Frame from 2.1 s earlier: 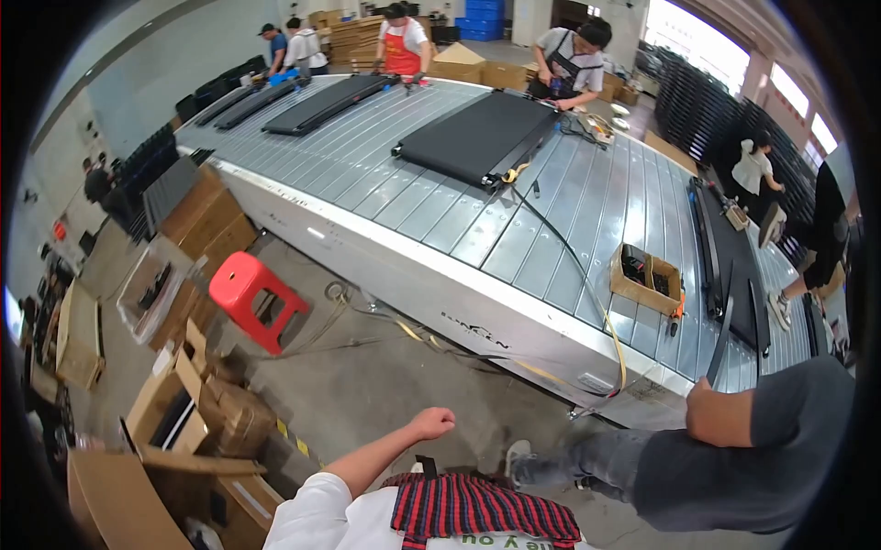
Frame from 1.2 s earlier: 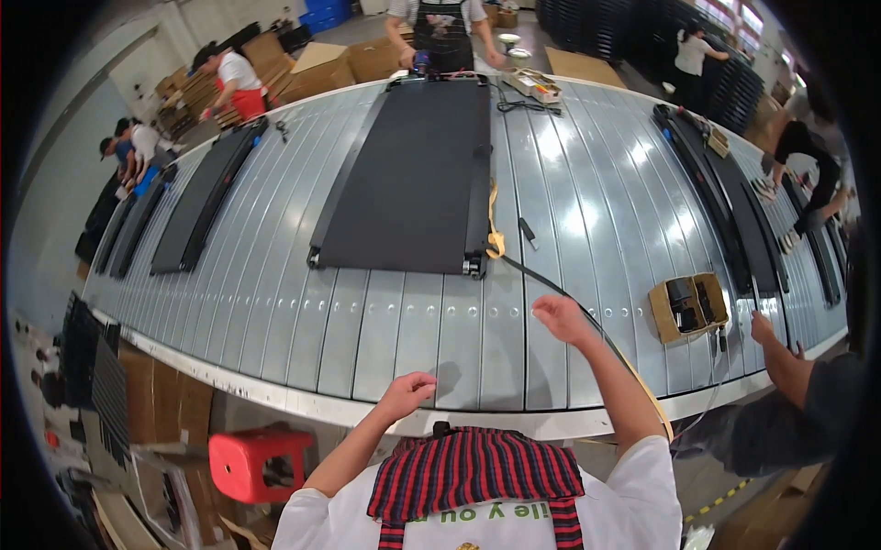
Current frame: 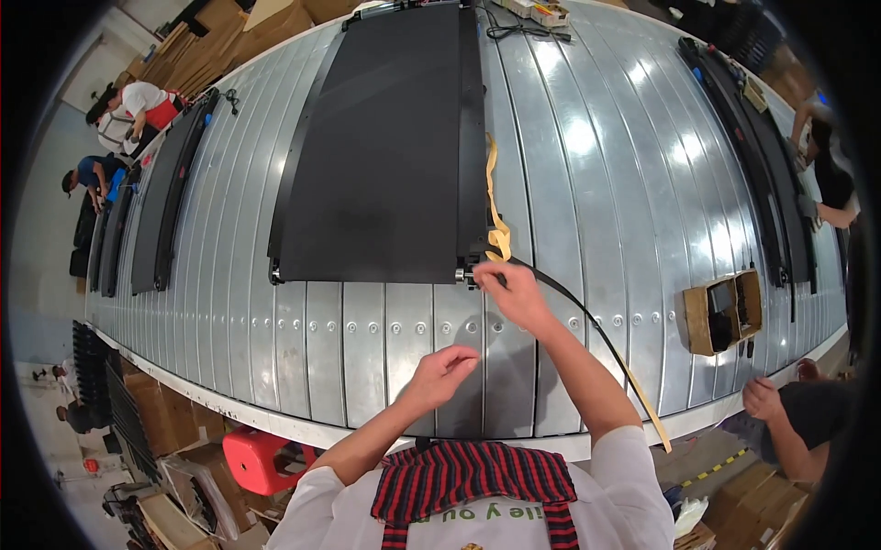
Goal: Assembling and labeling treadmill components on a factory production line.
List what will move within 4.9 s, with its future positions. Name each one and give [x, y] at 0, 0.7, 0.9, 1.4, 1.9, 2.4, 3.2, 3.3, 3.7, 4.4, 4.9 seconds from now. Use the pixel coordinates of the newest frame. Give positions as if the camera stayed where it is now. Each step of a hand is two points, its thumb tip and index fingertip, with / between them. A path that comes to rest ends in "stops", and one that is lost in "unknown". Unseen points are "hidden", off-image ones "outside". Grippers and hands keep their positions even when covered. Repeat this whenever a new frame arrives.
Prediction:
black utility knife: [498, 279] [548, 281] [533, 277] [506, 241] [512, 247] [499, 246] [508, 279] [502, 280] [500, 280] [490, 260] [512, 256]
black adhesive strip with yellow backing: [553, 283] [538, 277] [520, 275] [520, 273] [526, 285] [518, 272] [564, 286] [564, 286] [564, 286] [564, 286] [557, 295]
left hand: [474, 362]/[479, 356] [449, 340]/[451, 334] [446, 286]/[448, 281] [459, 263]/[468, 253] [455, 268]/[471, 255] [455, 265]/[482, 254] [500, 298]/[502, 298] [496, 293]/[498, 296] [486, 279]/[485, 281] [465, 262]/[477, 249] [463, 264]/[478, 250]
right hand: [486, 276]/[481, 269] [551, 300]/[551, 292] [528, 279]/[531, 272] [491, 248]/[493, 254] [494, 256]/[497, 259] [487, 257]/[497, 257] [530, 289]/[525, 282] [514, 297]/[514, 288] [503, 292]/[508, 280] [497, 265]/[497, 276] [511, 257]/[515, 255]

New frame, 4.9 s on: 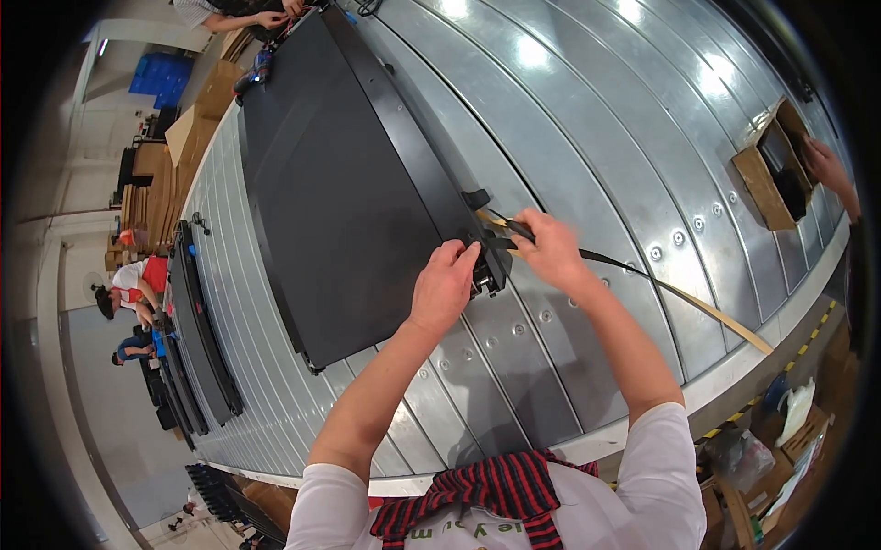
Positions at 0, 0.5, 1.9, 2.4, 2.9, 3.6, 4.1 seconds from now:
black utility knife: [519, 228] [526, 223] [447, 516] outside outside outside outside
black adhesive strip with yellow backing: [589, 256] [603, 252] [395, 531] outside outside outside outside
left hand: [470, 269]/[476, 245] [463, 263]/[482, 246] [435, 488]/[433, 465] outside outside [510, 522]/[517, 513] [523, 534]/[530, 524]
right hand: [518, 231]/[522, 225] [529, 232]/[538, 232] [420, 509]/[420, 500] outside outside outside outside

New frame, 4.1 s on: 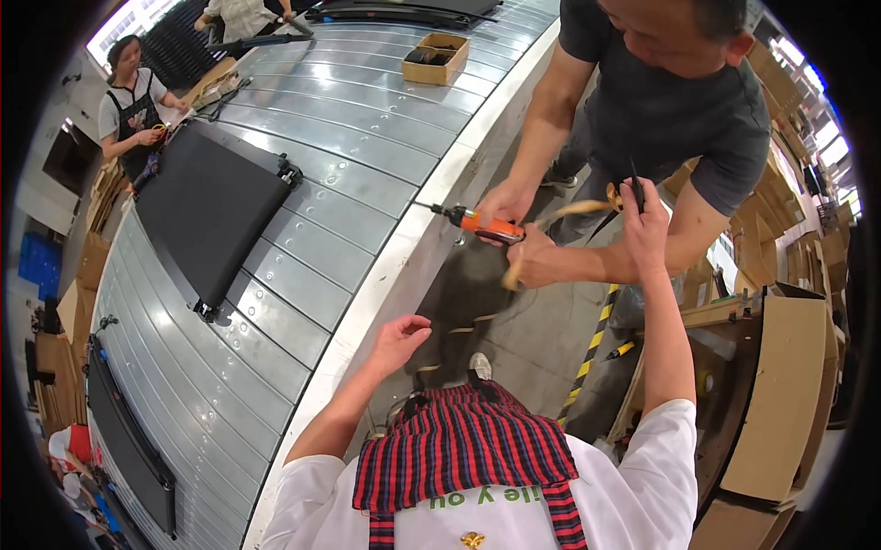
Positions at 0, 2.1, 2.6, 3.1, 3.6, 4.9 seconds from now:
black utility knife: [637, 192] [181, 362] [188, 335] [167, 348] [149, 329] [206, 288]
black adhesive strip with yellow backing: [606, 213] [187, 418] [196, 399] [190, 425] [169, 400] [206, 345]
left hand: [428, 332]/[428, 325] [168, 398]/[166, 387] [184, 365]/[191, 360] [185, 418]/[190, 408] [152, 358]/[162, 350] [209, 308]/[213, 314]
right hand: [626, 187]/[628, 184] [176, 373]/[180, 374] [185, 347]/[193, 348] [167, 362]/[175, 360] [152, 343]/[157, 342] [208, 297]/[215, 295]

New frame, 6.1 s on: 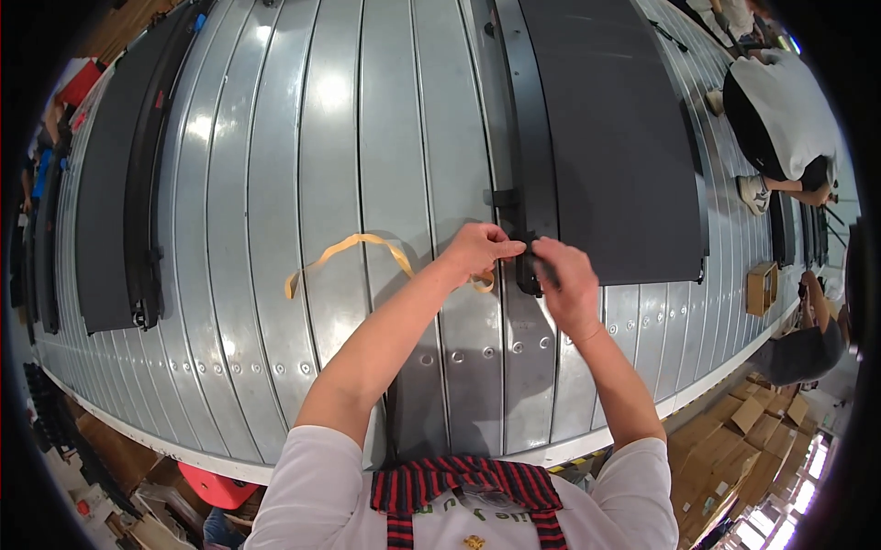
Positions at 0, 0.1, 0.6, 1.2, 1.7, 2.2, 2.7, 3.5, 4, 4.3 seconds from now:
black utility knife: [546, 272] [517, 285] [560, 259] [517, 268] [516, 269] [515, 267] [523, 271] [533, 255] [524, 267] [443, 406]
black adhesive strip with yellow backing: [461, 280] [468, 281] [446, 294] [451, 303] [446, 306] [444, 307] [444, 308] [374, 336] [313, 418] [289, 456]
left hand: [520, 247]/[508, 249] [522, 247]/[512, 250] [524, 241]/[513, 245] [513, 245]/[510, 247] [515, 247]/[510, 248] [514, 248]/[509, 249] [517, 245]/[512, 248] [422, 282]/[417, 288] [319, 404]/[324, 401] [294, 462]/[295, 450]
right hand: [544, 266]/[542, 247] [531, 285]/[522, 257] [540, 262]/[539, 248] [521, 270]/[508, 277] [522, 265]/[507, 270] [525, 262]/[506, 268] [534, 271]/[516, 272] [531, 258]/[546, 237] [514, 274]/[534, 264] [440, 407]/[444, 408]

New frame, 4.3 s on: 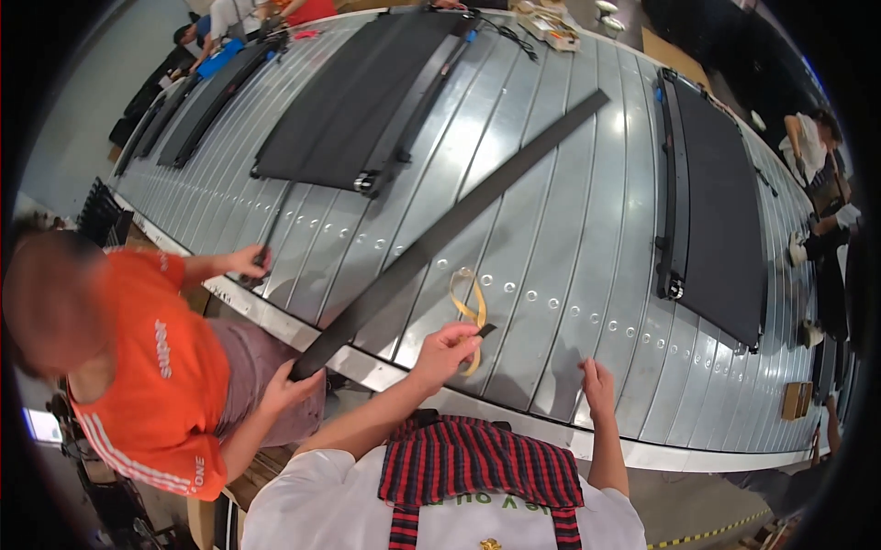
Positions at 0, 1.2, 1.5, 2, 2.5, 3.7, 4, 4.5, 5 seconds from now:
black utility knife: [585, 364] [571, 465] [561, 479] [519, 423] [458, 371] hidden hidden hidden hidden
black adhesive strip with yellow backing: [471, 335] [470, 491] [464, 494] [453, 462] [441, 446] hidden hidden hidden hidden
left hand: [476, 341]/[478, 334] [461, 496]/[461, 490] [452, 498]/[454, 493] [441, 450]/[443, 440] [419, 445]/[429, 445] outside outside outside outside
right hand: [587, 360]/[580, 371] [575, 473]/[572, 465] [561, 486]/[560, 476] [525, 430]/[520, 419] [462, 377]/[459, 367] outside/[388, 545] [392, 515]/[383, 511] outside outside

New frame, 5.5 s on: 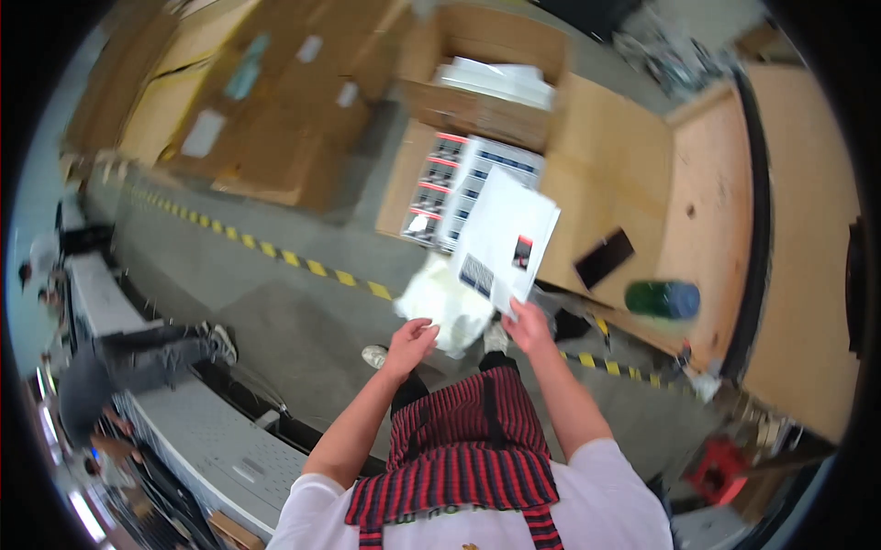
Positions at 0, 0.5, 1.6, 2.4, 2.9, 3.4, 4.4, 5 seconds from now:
white label sheets: [505, 239] [240, 361] [115, 319] [94, 311] [92, 335] [86, 345] [106, 372] [80, 373]
left hand: [435, 328]/[435, 325] [216, 368]/[234, 347] [129, 328]/[134, 329] [103, 316]/[107, 317] [99, 342]/[104, 342] [96, 347]/[100, 347] [106, 374]/[112, 378] [90, 376]/[94, 377]
right hand: [514, 299]/[510, 297] [306, 340]/[312, 337] [134, 285]/[137, 282] [104, 288]/[107, 287] [101, 311]/[103, 313] [90, 334]/[91, 335] [101, 358]/[101, 358] [90, 364]/[89, 366]

